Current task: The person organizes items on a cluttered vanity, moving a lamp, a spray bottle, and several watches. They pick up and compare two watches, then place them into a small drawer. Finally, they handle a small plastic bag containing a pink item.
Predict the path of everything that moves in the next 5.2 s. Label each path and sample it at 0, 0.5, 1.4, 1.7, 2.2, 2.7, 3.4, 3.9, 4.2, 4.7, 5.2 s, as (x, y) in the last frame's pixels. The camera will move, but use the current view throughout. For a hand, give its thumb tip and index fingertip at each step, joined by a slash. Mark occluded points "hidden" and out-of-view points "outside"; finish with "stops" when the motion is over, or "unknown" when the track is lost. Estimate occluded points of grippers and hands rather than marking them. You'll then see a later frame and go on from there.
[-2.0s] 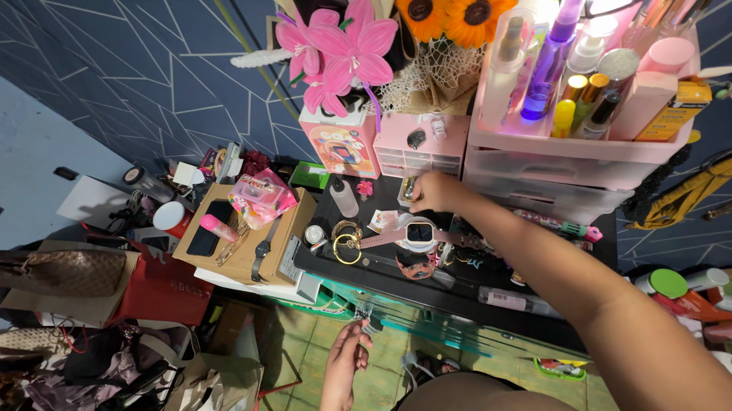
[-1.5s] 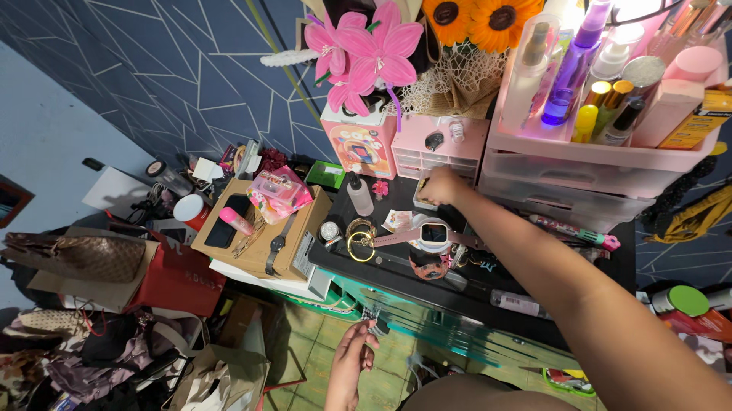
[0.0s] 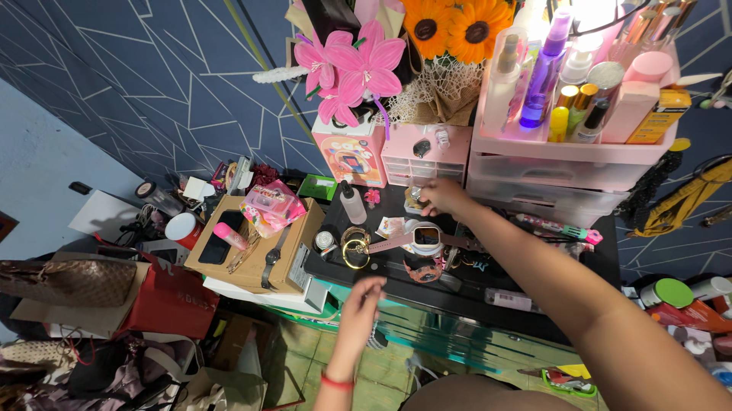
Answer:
silver metal wristwatch: (416, 194) (412, 192) (367, 243) (366, 245) (366, 246) (315, 245) (313, 265) (321, 282) (317, 281) (318, 272) (305, 286)
gold metal wristwatch: hidden hidden hidden hidden hidden hidden hidden hidden (414, 190) (393, 184) (357, 253)
left hand: (378, 288)/(384, 280) (403, 220)/(393, 198) (368, 269)/(347, 242) (367, 272)/(344, 245) (369, 272)/(350, 248) (317, 257)/(323, 246) (314, 275)/(316, 258) (334, 282)/(321, 269) (330, 281)/(319, 272) (332, 267)/(331, 268) (327, 290)/(316, 271)
right hand: (421, 194)/(420, 195) (421, 190)/(418, 188) (389, 239)/(376, 241) (386, 241)/(374, 242) (382, 241)/(370, 243) (399, 186)/(402, 183) (409, 187)/(421, 190) (410, 192)/(420, 197) (415, 186)/(419, 191) (402, 190)/(395, 181) (372, 268)/(361, 245)

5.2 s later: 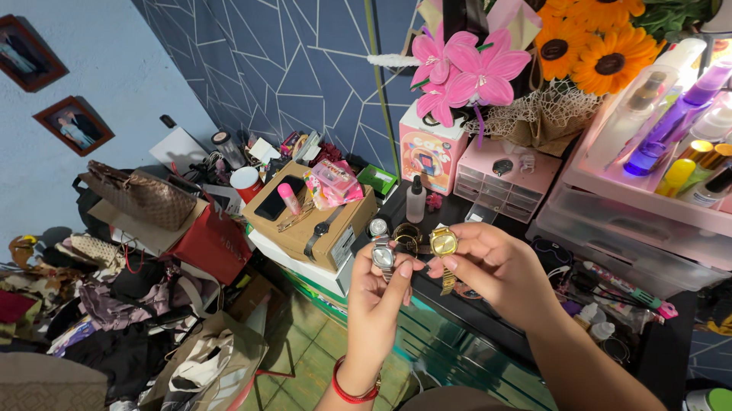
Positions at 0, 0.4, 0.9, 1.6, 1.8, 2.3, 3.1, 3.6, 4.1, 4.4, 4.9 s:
gold metal wristwatch: (444, 242) (439, 253) (439, 254) (437, 252) (433, 252) (430, 252) (428, 253) (427, 254) (425, 254) (423, 253) (414, 249)
left hand: (404, 267)/(396, 246) (407, 273)/(389, 247) (406, 272)/(394, 247) (408, 274)/(401, 249) (409, 275)/(400, 249) (405, 273)/(399, 248) (404, 273)/(398, 250) (404, 274)/(397, 251) (402, 277)/(395, 252) (400, 276)/(393, 252) (380, 267)/(393, 251)
right hand: (452, 262)/(446, 236) (449, 274)/(441, 245) (449, 273)/(440, 246) (445, 271)/(434, 249) (440, 270)/(430, 248) (439, 269)/(429, 245) (438, 270)/(428, 246) (436, 274)/(428, 248) (435, 272)/(424, 250) (438, 265)/(421, 252) (433, 265)/(415, 246)

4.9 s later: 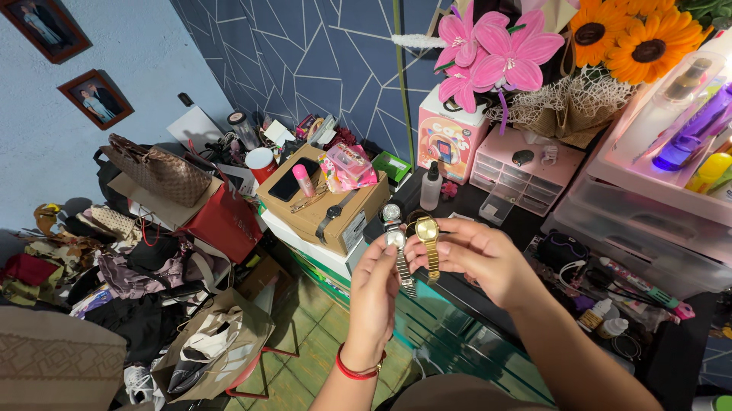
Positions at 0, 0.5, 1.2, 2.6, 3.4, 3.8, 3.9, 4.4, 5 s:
silver metal wristwatch: (396, 240) (394, 241) (463, 214) (440, 254) (484, 203) (490, 201) (489, 202) (498, 196) (498, 197)
gold metal wristwatch: (427, 231) (423, 238) (538, 211) (455, 259) (501, 201) (500, 206) (498, 209) (509, 204) (508, 200)
left hand: (392, 246)/(405, 232) (408, 250)/(407, 228) (482, 214)/(492, 200) (448, 266)/(444, 254) (459, 209)/(457, 213) (480, 205)/(476, 192) (485, 204)/(484, 187) (499, 201)/(493, 202) (499, 200)/(496, 203)
right hand: (445, 247)/(427, 229) (436, 251)/(423, 231) (544, 233)/(545, 206) (450, 277)/(444, 246) (488, 217)/(486, 218) (502, 211)/(503, 197) (500, 214)/(500, 200) (498, 209)/(511, 200) (499, 203)/(511, 206)

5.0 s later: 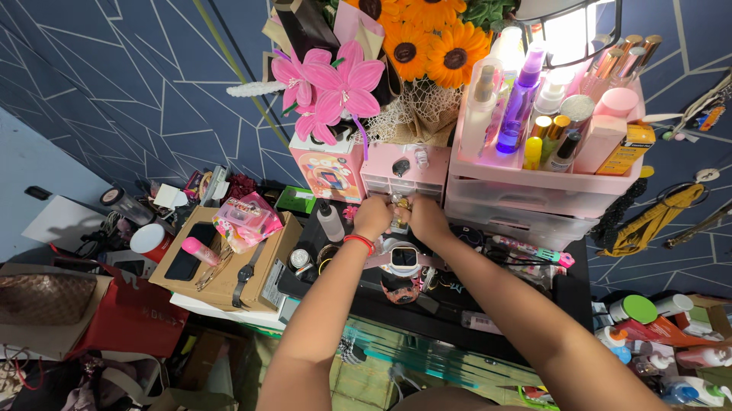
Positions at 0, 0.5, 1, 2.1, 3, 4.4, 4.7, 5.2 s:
small clear plastic drawer: (398, 223) (398, 223) (398, 223) (398, 223) (398, 223) (398, 221) (400, 214) (406, 204)
left hand: (395, 206)/(395, 208) (399, 219)/(394, 215) (400, 226)/(394, 219) (405, 217)/(395, 214) (401, 211)/(394, 212) (398, 233)/(395, 215) (397, 226)/(398, 215) (399, 208)/(390, 198)
right hand: (396, 209)/(408, 206) (400, 206)/(409, 204) (404, 219)/(411, 204) (413, 216)/(409, 210) (404, 210)/(404, 207) (420, 221)/(412, 208) stops

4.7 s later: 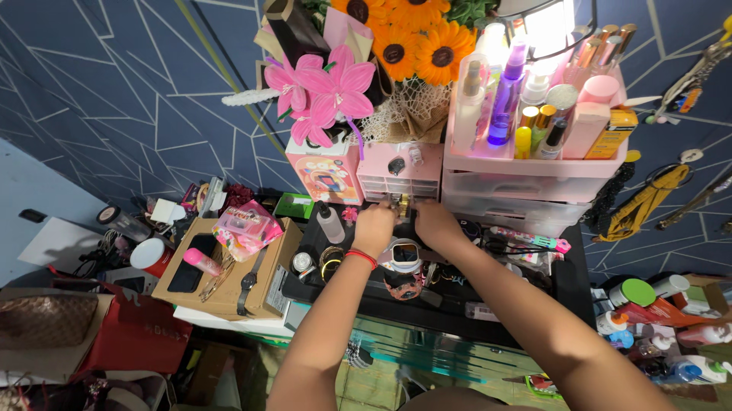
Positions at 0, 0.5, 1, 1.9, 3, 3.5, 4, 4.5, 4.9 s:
left hand: (398, 224)/(398, 214) (399, 206)/(390, 197) (397, 207)/(393, 207) (391, 223)/(391, 218) (407, 213)/(397, 211) (403, 206)/(400, 200) (398, 197)/(393, 193) (402, 198)/(398, 197) (405, 201)/(397, 196)
right hand: (421, 216)/(415, 209) (420, 217)/(410, 206) (416, 212)/(406, 201) (412, 207)/(411, 208) (405, 196)/(408, 193) (404, 194)/(401, 190) (410, 196)/(406, 187) (413, 210)/(409, 202) (420, 217)/(412, 198)

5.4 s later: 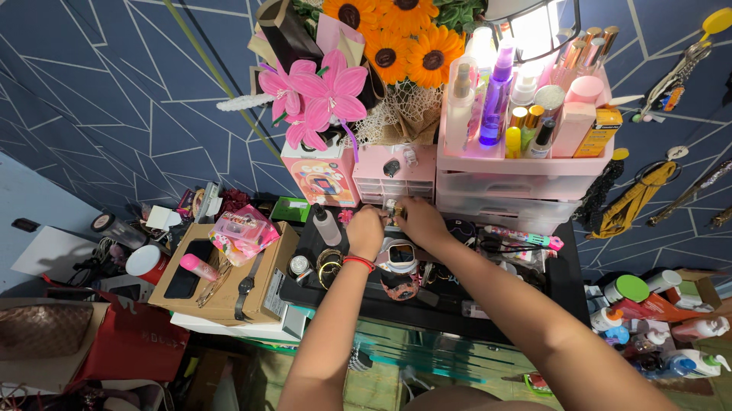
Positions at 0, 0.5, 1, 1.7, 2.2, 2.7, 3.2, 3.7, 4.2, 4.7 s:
gold metal wristwatch: (398, 211) (398, 211) (396, 213) (398, 209) (396, 206) (389, 203) (392, 214) (397, 209) (392, 193) (381, 220)
left hand: (387, 219)/(386, 214) (384, 218)/(383, 213) (394, 204)/(389, 212) (396, 203)/(387, 207) (391, 200)/(393, 202) (387, 201)/(389, 193) (391, 210)/(383, 200) (390, 216)/(389, 214) (383, 213)/(382, 206) (367, 204)/(380, 209)
right hand: (397, 219)/(400, 208) (396, 224)/(402, 207) (394, 218)/(398, 208) (399, 217)/(406, 203) (401, 201)/(397, 193) (399, 202)/(393, 186) (399, 217)/(395, 207) (410, 208)/(407, 195) (401, 195)/(403, 187) (387, 220)/(378, 207)

